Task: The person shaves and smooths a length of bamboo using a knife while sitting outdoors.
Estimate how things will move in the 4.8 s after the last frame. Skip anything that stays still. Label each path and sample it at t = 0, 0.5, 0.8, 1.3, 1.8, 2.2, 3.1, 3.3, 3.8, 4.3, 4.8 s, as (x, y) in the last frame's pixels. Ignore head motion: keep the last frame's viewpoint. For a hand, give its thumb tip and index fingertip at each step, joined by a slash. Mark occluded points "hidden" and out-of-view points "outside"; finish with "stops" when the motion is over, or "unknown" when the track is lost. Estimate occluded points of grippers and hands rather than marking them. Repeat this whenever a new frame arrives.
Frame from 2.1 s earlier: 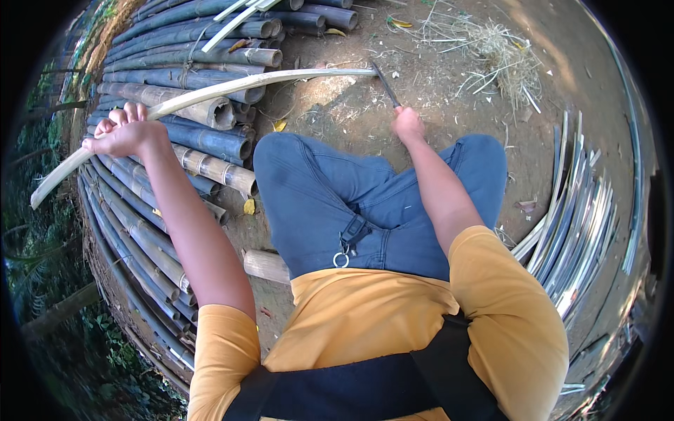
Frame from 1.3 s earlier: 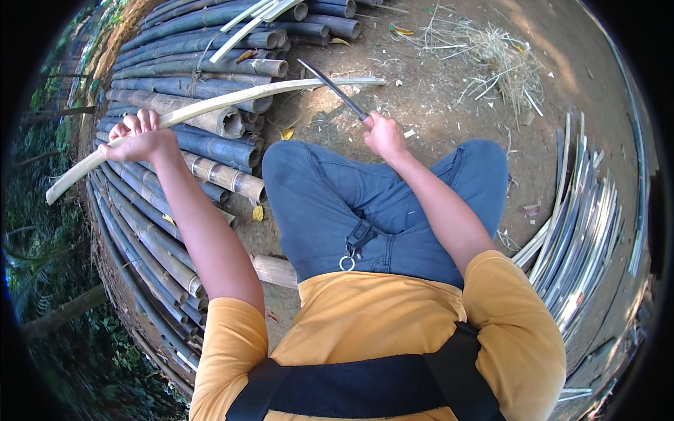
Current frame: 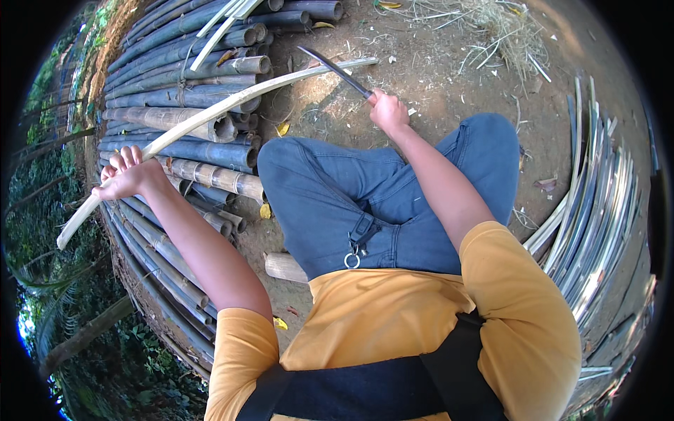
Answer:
long pale bamboo strip: (209, 114) (208, 107) (208, 110) (210, 112) (195, 120) (174, 140) (165, 147) (163, 148) (152, 157) (149, 145) (155, 145)
knife with wooden handle: (352, 82) (390, 81) (389, 82) (379, 82) (353, 78) (308, 103) (310, 99) (320, 89) (350, 93) (391, 75) (370, 83)
left hand: (93, 190)/(113, 172) (94, 176)/(116, 159) (91, 183)/(112, 164) (94, 185)/(116, 168) (98, 184)/(118, 164) (103, 192)/(123, 168) (103, 190)/(124, 168) (105, 193)/(126, 169) (95, 190)/(116, 169) (100, 167)/(122, 148) (105, 165)/(128, 150)
right hand: (374, 100)/(378, 100) (398, 98)/(402, 98) (394, 96)/(397, 100) (394, 100)/(398, 103) (376, 107)/(379, 102) (339, 129)/(342, 126) (340, 119)/(347, 123) (348, 108)/(355, 108) (369, 117)/(374, 114) (398, 106)/(403, 105) (380, 107)/(384, 106)

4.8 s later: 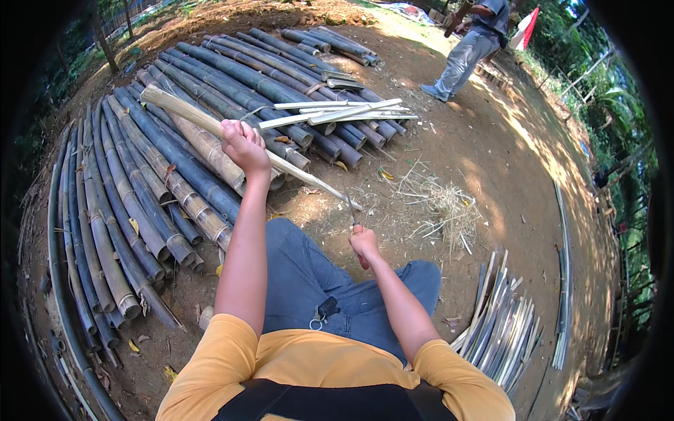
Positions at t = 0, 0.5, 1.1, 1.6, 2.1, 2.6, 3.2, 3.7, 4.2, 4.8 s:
long pale bamboo strip: (265, 155) (270, 154) (266, 156) (268, 154) (270, 154) (268, 153) (261, 160) (265, 158) (256, 161) (249, 162)
knife with wooden handle: (354, 219) (355, 223) (348, 218) (342, 214) (345, 213) (345, 215) (345, 218) (341, 213) (327, 212) (337, 220)
left hand: (221, 121)/(241, 134) (224, 118)/(243, 132) (216, 119)/(237, 133) (222, 114)/(241, 134) (221, 113)/(241, 132) (220, 114)/(240, 133) (206, 125)/(226, 143) (210, 123)/(230, 138) (201, 128)/(221, 138) (191, 135)/(212, 144)
right hand: (352, 237)/(355, 238) (354, 240)/(358, 242) (348, 240)/(354, 239) (343, 239)/(348, 240) (347, 239)/(352, 240) (347, 242)/(350, 241) (346, 234)/(349, 236) (346, 233)/(349, 234) (337, 236)/(339, 236) (348, 240)/(350, 239)

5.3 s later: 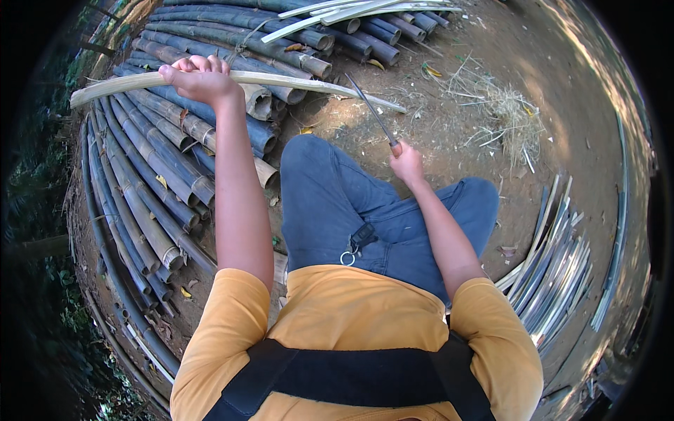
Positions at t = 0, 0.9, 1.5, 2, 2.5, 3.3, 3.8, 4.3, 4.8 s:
long pale bamboo strip: (244, 77) (265, 76) (276, 80) (279, 80) (277, 84) (275, 88) (261, 76) (270, 78) (243, 83)
knife with wooden handle: (383, 126) (379, 122) (378, 119) (388, 121) (394, 125) (397, 127) (403, 128) (421, 135) (411, 142)
left hand: (156, 74)/(190, 69) (150, 75)/(185, 71) (146, 79)/(183, 74) (146, 78)/(181, 74) (146, 89)/(178, 81) (147, 95)/(180, 88) (175, 60)/(204, 65) (210, 49)/(223, 62) (187, 66)/(202, 72)
right hand: (395, 153)/(399, 150) (382, 151)/(386, 147) (377, 147)/(381, 142) (380, 148)/(384, 145) (388, 146)/(391, 144) (394, 145)/(395, 147) (406, 144)/(407, 149) (418, 142)/(419, 150) (412, 157)/(416, 160)

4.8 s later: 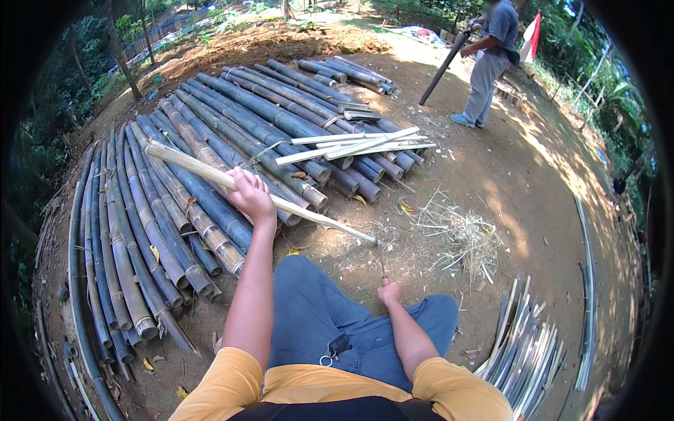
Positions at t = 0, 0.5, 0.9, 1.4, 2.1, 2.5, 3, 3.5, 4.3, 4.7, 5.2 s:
long pale bamboo strip: (274, 200) (282, 191) (282, 189) (289, 191) (285, 201) (274, 223) (269, 225) (276, 206) (413, 128) (482, 167) (360, 231)
knife with wooden handle: (383, 269) (381, 271) (380, 266) (390, 273) (391, 263) (403, 267) (370, 297) (364, 310) stops
left hand: (236, 168)/(246, 178) (243, 154)/(253, 168) (244, 152)/(252, 163) (245, 153)/(252, 165) (249, 165)/(254, 178) (245, 192)/(250, 203) (238, 195)/(243, 206) (263, 179)/(265, 191) (321, 217)/(317, 204) (345, 246)/(350, 249) (330, 244)/(326, 227)
right hand: (383, 283)/(386, 285) (383, 283)/(385, 288) (383, 281)/(384, 283) (386, 282)/(387, 286) (387, 278)/(389, 282) (397, 283)/(399, 284) (367, 313)/(375, 305) (329, 245)/(331, 212) (397, 149)/(406, 142) (504, 158)/(510, 165) (408, 223)/(409, 232)

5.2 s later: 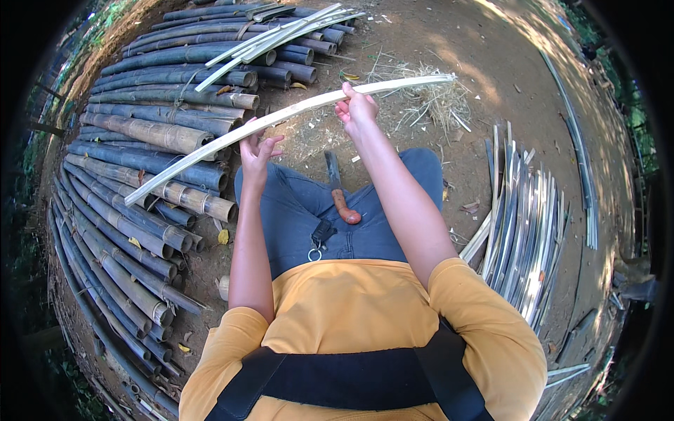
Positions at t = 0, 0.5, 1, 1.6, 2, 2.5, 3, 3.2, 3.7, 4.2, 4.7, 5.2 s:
long pale bamboo strip: (293, 109) (215, 173) (227, 186) (218, 189) (209, 166) (197, 147) (205, 122) (202, 116) (201, 122) (213, 149) (205, 109) (197, 139)
knife with wooden handle: (337, 187) (337, 187) (336, 182) (345, 166) (354, 155) (353, 154) (359, 154) (358, 155) (356, 159) (362, 164) (367, 155) (366, 160)
left hand: (263, 134)/(257, 121) (218, 151)/(231, 156) (227, 161)/(240, 171) (228, 156)/(241, 168) (221, 136)/(232, 147) (208, 122)/(218, 134) (226, 99)/(233, 114) (226, 93)/(233, 107) (223, 99)/(232, 111) (225, 121)/(234, 136) (229, 92)/(241, 112) (220, 111)/(232, 131)
right hand: (344, 83)/(349, 91) (296, 133)/(299, 137) (332, 194)/(346, 190) (351, 169)/(360, 181) (361, 151)/(370, 160) (358, 146)/(365, 156) (363, 151)/(367, 158) (362, 153)/(366, 158) (364, 155)/(368, 153) (370, 166)/(371, 173) (370, 154)/(375, 172) (367, 159)/(368, 167)

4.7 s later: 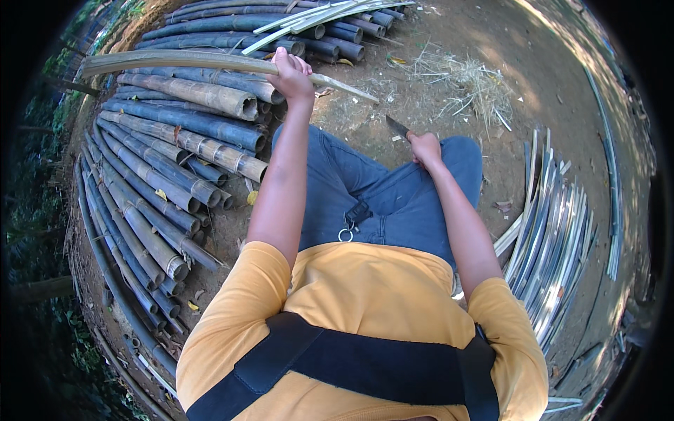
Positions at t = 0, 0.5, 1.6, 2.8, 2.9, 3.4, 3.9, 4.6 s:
long pale bamboo strip: (253, 64) (242, 92) (231, 122) (253, 105) (250, 109) (251, 108) (253, 107) (254, 103)
knife with wooden handle: (406, 134) (405, 140) (368, 122) (378, 125) (374, 122) (379, 125) (375, 122) (387, 128)
left hand: (278, 51)/(288, 71) (267, 68)/(277, 89) (242, 103)/(255, 115) (231, 95)/(242, 104) (229, 100)/(240, 108) (230, 100)/(239, 109) (234, 95)/(245, 105) (234, 92)/(246, 102)
right hand: (409, 134)/(413, 153) (406, 140)/(406, 149) (383, 147)/(385, 142) (379, 139)/(382, 140) (377, 139)/(380, 138) (380, 138)/(383, 140) (381, 138)/(385, 141) (385, 138)/(388, 143)

